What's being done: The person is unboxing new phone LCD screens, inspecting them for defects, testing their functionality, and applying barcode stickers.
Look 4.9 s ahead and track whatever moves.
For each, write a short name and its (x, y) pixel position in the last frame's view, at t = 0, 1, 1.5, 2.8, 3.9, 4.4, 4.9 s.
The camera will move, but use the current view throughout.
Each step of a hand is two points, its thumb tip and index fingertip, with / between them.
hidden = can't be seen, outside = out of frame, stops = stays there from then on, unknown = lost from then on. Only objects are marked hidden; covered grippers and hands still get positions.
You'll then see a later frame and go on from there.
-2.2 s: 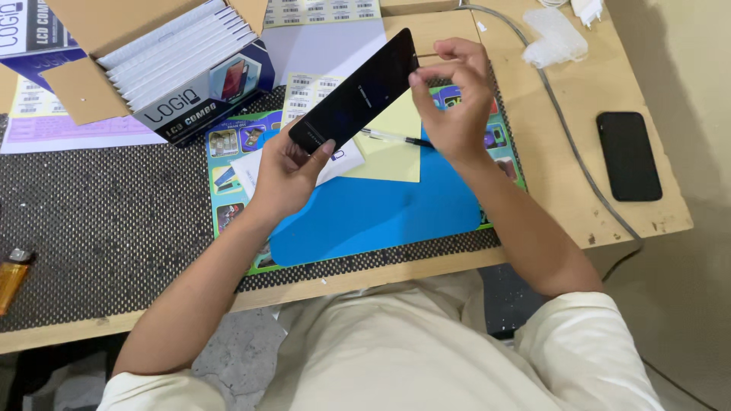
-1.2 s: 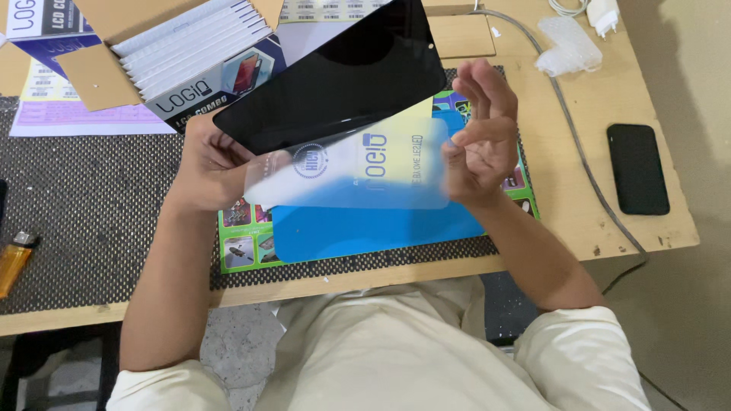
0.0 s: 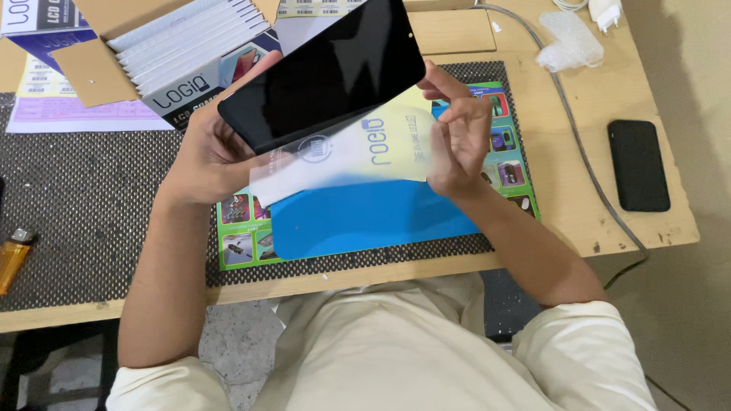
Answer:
phone LCD screen with orange flex cable: (323, 78) (300, 60) (346, 131) (352, 136) (323, 51) (340, 70) (342, 70)
clear printed protective film: (346, 148) (315, 135) (353, 119) (354, 123) (350, 110) (357, 94) (342, 70)
left hand: (289, 155)/(273, 57) (259, 136)/(255, 83) (308, 147)/(322, 92) (299, 110)/(325, 108) (306, 122)/(269, 38) (324, 132)/(301, 58) (317, 121)/(300, 61)
right hand: (435, 119)/(446, 120) (395, 142)/(403, 143) (429, 84)/(425, 85) (423, 101)/(426, 103) (437, 87)/(438, 87) (446, 76)/(445, 78) (375, 148)/(357, 131)

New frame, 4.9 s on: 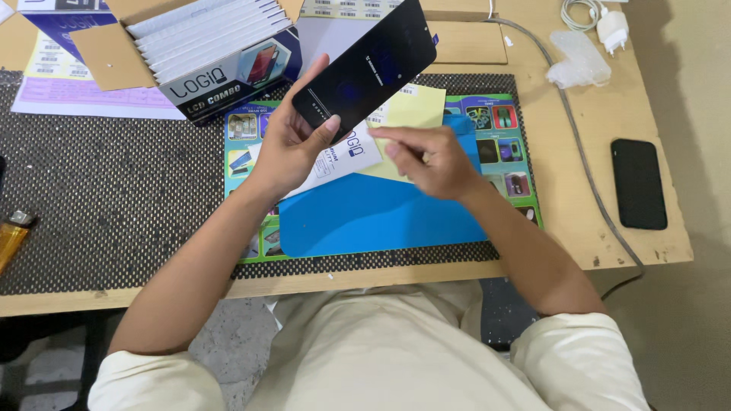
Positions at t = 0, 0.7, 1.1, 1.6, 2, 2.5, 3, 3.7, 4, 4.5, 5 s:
phone LCD screen with orange flex cable: (365, 71) (378, 89) (378, 86) (400, 119) (403, 147) (313, 81) (318, 92) (326, 96) (329, 97) (333, 100) (336, 101)
clear printed protective film: (365, 71) (378, 89) (378, 86) (400, 119) hidden hidden hidden hidden hidden hidden hidden
yellow barcode sticker sheet: (385, 128) (385, 128) (385, 128) (385, 128) (385, 128) (385, 128) (381, 124) (400, 136) (406, 139) stops
left hand: (337, 119)/(324, 59) (352, 133)/(351, 85) (345, 127)/(338, 76) (349, 142)/(359, 98) (373, 174)/(395, 152) (315, 94)/(316, 74) (322, 101)/(317, 82) (332, 108)/(326, 85) (334, 111)/(330, 87) (339, 114)/(336, 91) (341, 117)/(340, 92)
right hand: (390, 150)/(373, 132) (428, 95)/(419, 64) (466, 84)/(470, 32) (458, 89)/(456, 93) (423, 111)/(431, 119) (399, 121)/(398, 112) (385, 132)/(391, 118) (408, 151)/(408, 129) (413, 156)/(410, 135) stops

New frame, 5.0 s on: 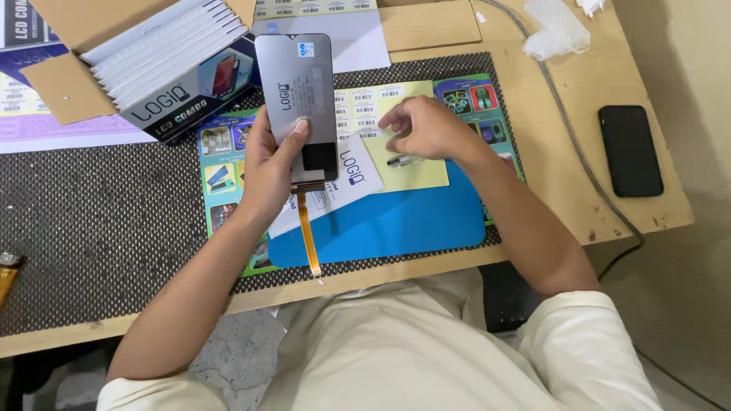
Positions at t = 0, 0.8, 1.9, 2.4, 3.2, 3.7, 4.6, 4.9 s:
phone LCD screen with orange flex cable: (297, 108) (305, 113) (328, 117) (327, 123) (331, 131) (325, 133) (286, 122) (289, 125)
clear pen with black grip: (409, 159) (409, 159) (409, 159) (409, 159) (409, 159) (409, 159) (409, 159) (440, 207)
small white barcode sticker: hidden (374, 130) (332, 139) (332, 141) (335, 145) (331, 146) (286, 135) (287, 138)
left hand: (304, 124)/(300, 98) (309, 125)/(308, 103) (355, 161)/(340, 118) (330, 147)/(330, 125) (323, 144)/(330, 116) (320, 130)/(330, 107) (309, 119)/(288, 103) (302, 118)/(292, 96)
right hand: (392, 151)/(385, 130) (378, 131)/(382, 128) (346, 127)/(343, 125) (343, 133)/(341, 128) (346, 128)/(351, 145) (359, 127)/(348, 129) (448, 189)/(458, 167) (492, 211)/(467, 192)

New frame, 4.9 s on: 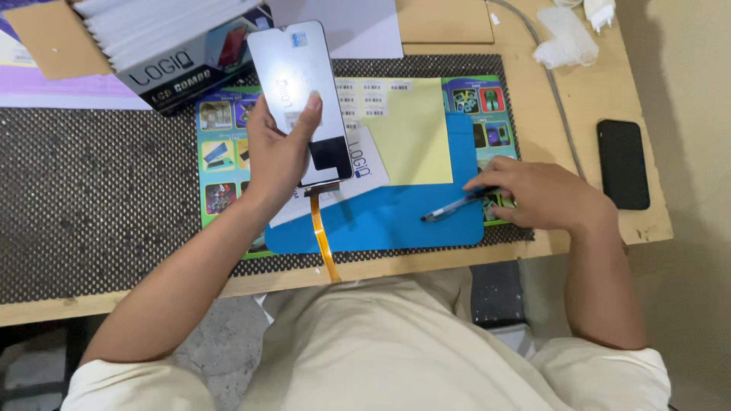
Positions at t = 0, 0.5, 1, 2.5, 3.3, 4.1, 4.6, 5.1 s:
phone LCD screen with orange flex cable: (300, 105) (322, 109) (338, 122) (335, 126) (340, 127) (330, 117) (359, 143) (451, 86)
clear pen with black grip: (460, 203) (532, 145) (442, 132) (445, 144) (443, 141) (472, 98) (465, 115) (459, 132)
small white barcode sticker: (297, 119) (331, 124) (352, 133) (355, 138) (356, 137) (344, 132) (359, 153) (449, 90)
left hand: (316, 100)/(305, 76) (320, 106)/(295, 146) (350, 145)/(348, 139) (348, 152)/(346, 135) (345, 147)/(346, 128) (333, 137)/(331, 124) (347, 133)/(352, 94) (365, 216)/(342, 113)
right hand: (491, 212)/(468, 192) (485, 162)/(504, 156) (364, 140)/(380, 134) (376, 121)/(397, 144) (376, 118)/(398, 141) (422, 100)/(442, 115) (405, 118)/(404, 55) (486, 73)/(505, 31)

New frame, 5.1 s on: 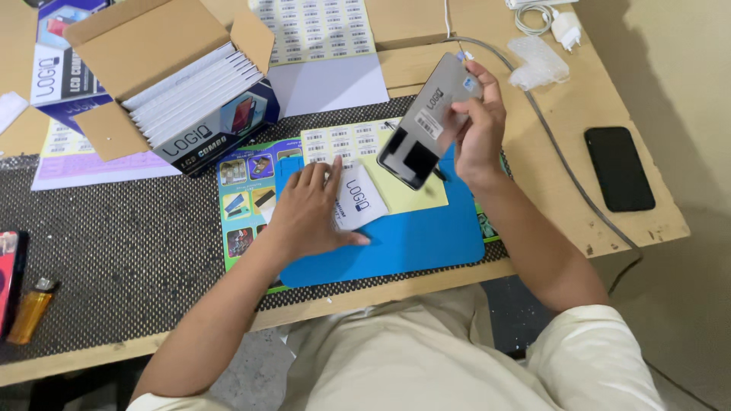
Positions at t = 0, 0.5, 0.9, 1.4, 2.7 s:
phone LCD screen with orange flex cable: (429, 120) (412, 104) (381, 127) hidden hidden
white LOGIQ sleeve: (327, 205) (325, 177) (313, 179) (314, 173) hidden
small white barcode sticker: (428, 123) (409, 106) hidden hidden hidden
left hand: (369, 244)/(339, 156) (367, 195)/(324, 136) (356, 190)/(321, 133) (307, 173)/(306, 146) (238, 146)/(204, 100)
right hand: (458, 105)/(469, 68) (440, 103)/(472, 67) (402, 139)/(417, 102) (368, 175)/(367, 143) (370, 176)/(361, 175)

